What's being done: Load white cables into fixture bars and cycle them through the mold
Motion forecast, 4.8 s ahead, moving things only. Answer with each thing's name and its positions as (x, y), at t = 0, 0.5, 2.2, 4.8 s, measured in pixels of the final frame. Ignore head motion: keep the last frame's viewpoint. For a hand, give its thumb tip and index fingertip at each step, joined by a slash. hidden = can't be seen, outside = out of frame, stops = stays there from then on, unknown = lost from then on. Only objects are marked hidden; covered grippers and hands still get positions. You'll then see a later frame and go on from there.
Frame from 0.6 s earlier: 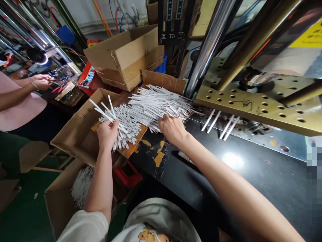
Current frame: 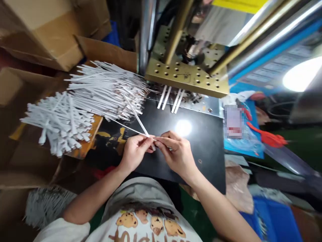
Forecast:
metal fixture bar: (157, 141) (168, 144) (159, 140) (107, 91)
bunch of four white cables: (171, 99) (171, 99) (171, 99) (193, 111)
bunch of four white cables: hidden (144, 176) (154, 166) (90, 133)
left hand: (156, 138)/(156, 141) (158, 141)/(162, 140) (134, 95)/(139, 95) (84, 102)/(85, 83)
right hand: (158, 141)/(151, 141) (188, 146)/(182, 146) (184, 138)/(180, 139) (205, 103)/(200, 101)

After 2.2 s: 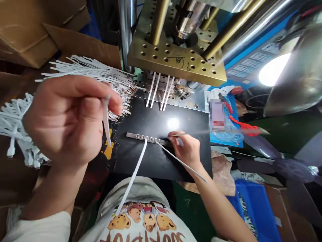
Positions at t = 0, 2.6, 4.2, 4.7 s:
metal fixture bar: (148, 139) (85, 90) hidden hidden
metal fixture bar: hidden (172, 87) (151, 144) (151, 144)
bunch of four white cables: (160, 91) (179, 108) (162, 172) (162, 172)
bunch of four white cables: (133, 176) (66, 140) (158, 92) (161, 91)
white plastic runner: hidden (173, 83) (150, 143) (150, 143)
left hand: (106, 96)/(113, 95) (57, 104)/(54, 81) (148, 69)/(157, 64) (156, 70)/(164, 68)
right hand: (172, 136)/(168, 137) (191, 98)/(187, 97) (181, 69)/(178, 63) (174, 70)/(168, 66)

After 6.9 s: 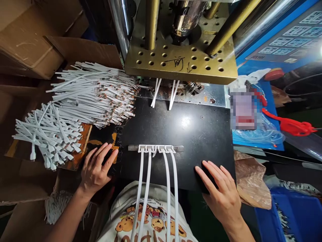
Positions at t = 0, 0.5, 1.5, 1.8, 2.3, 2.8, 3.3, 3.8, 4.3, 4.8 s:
metal fixture bar: (156, 148) (156, 148) (166, 152) (159, 153) (127, 172) (127, 172) (147, 157) (150, 154) (150, 150) (155, 149)
bunch of four white cables: (157, 194) (157, 202) (168, 202) (163, 206) (60, 134) (17, 138) hidden hidden hidden hidden
white cable: hidden hidden hidden hidden hidden hidden (235, 218) (182, 217) (163, 211) (163, 200)
white cable: hidden hidden hidden hidden hidden hidden hidden (129, 130) (98, 207) (154, 202)
left hand: (115, 164)/(118, 149) (132, 157)/(133, 143) (139, 157)/(149, 148) (155, 163)/(162, 160) (90, 134)/(102, 133) (60, 137)/(45, 134) (129, 118)/(130, 121) (134, 118)/(134, 122) (141, 144)/(145, 142) (151, 152)/(151, 154)
right hand: (212, 182)/(198, 168) (181, 166)/(177, 153) (266, 175)/(263, 168) (176, 165)/(165, 163) (114, 133)/(116, 137) (134, 119)/(133, 122) (177, 156)/(172, 155) (165, 156)/(161, 157) (162, 154)/(159, 157) (166, 151)/(159, 155)

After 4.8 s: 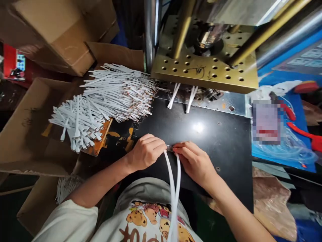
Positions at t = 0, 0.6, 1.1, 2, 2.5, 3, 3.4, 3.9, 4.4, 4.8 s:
metal fixture bar: hidden hidden hidden (195, 66) (194, 80) (194, 94) (174, 142) stops
metal fixture bar: (169, 148) (168, 149) (163, 147) (174, 150) (173, 150) (170, 128) (167, 105) hidden hidden hidden
bunch of four white cables: (183, 97) (183, 97) (183, 97) (183, 97) (183, 97) (193, 128) (190, 180) stops
white plastic runner: hidden hidden hidden hidden hidden (193, 93) (175, 141) stops
white cable: (178, 192) (177, 197) (177, 197) (173, 189) (174, 172) (166, 159) (159, 146) (189, 97) (186, 95) (187, 93)
white cable: (172, 188) (171, 193) (171, 193) (164, 186) (164, 168) (151, 161) (138, 154) (181, 95) (178, 94) (178, 92)
white cable: hidden (159, 116) (200, 206) (181, 192) (181, 175) (174, 164) (167, 154) (195, 99) (191, 97) (193, 95)
white cable: hidden hidden (98, 150) (147, 181) (153, 162) (138, 157) (124, 152) (172, 95) (170, 94) (171, 92)
left hand: (166, 149)/(165, 152) (129, 111)/(130, 115) (140, 110)/(138, 97) (156, 145)/(159, 147) (152, 141)/(159, 142) unknown
right hand: (180, 151)/(173, 153) (171, 122)/(170, 125) (185, 154)/(181, 155) (206, 104)/(200, 100) (211, 62)/(209, 56) (220, 101)/(208, 94) (207, 147)/(193, 133) (218, 66)/(212, 61) (209, 67)/(205, 62) (204, 70)/(196, 66)

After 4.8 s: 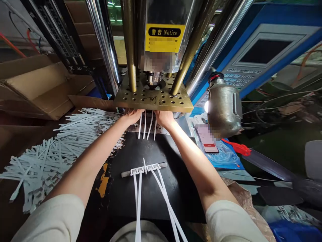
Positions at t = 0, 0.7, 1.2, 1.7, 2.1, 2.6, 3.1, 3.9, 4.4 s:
metal fixture bar: (144, 169) (144, 169) (144, 169) (144, 169) (144, 169) (144, 170) (146, 173) (153, 173) (151, 174)
bunch of four white cables: (152, 205) (152, 205) (152, 205) (152, 205) (152, 205) (152, 208) (146, 221) (138, 204) outside
white plastic runner: (145, 167) (145, 167) (145, 167) (145, 167) (145, 167) (146, 168) (161, 150) hidden hidden
left hand: (142, 112)/(149, 109) (103, 200)/(111, 183) (101, 202)/(111, 183) (104, 200)/(111, 183) (104, 200)/(111, 183) (127, 175)/(130, 170) (128, 173)/(130, 173) (146, 177)/(149, 175) (57, 167)/(60, 172)
right hand: (157, 111)/(153, 108) (191, 213)/(181, 195) (192, 211)/(181, 194) (199, 212)/(181, 193) (199, 212)/(181, 193) (161, 170)/(157, 167) (168, 142)/(165, 142) (156, 174)/(150, 173) (95, 163)/(99, 162)

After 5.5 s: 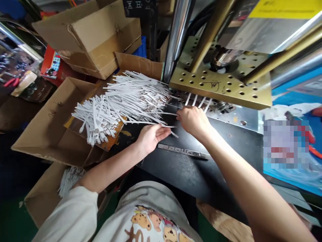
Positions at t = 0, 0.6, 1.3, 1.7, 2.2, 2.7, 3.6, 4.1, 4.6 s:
metal fixture bar: (182, 151) (179, 151) (183, 150) (186, 151) (181, 149) (177, 148) (187, 151) (186, 153) (169, 132)
white cable: (166, 114) (290, 172) (203, 195) (205, 195) (205, 195) (205, 195) (201, 188) (199, 177) (182, 156)
white cable: hidden (129, 118) (152, 164) (177, 184) (171, 186) (171, 186) (173, 178) (174, 172) (157, 155)
white cable: hidden hidden hidden hidden (170, 118) (224, 210) (208, 194) (205, 184) (184, 166)
white cable: hidden (155, 106) (155, 106) (155, 106) (153, 106) (173, 112) (174, 174) (175, 166) (154, 147)
right hand: (177, 117)/(177, 120) (202, 148)/(198, 148) (192, 154)/(188, 155) (194, 146)/(184, 147) (183, 127)/(180, 130) (201, 158)/(196, 157) (233, 85)/(226, 81) unknown

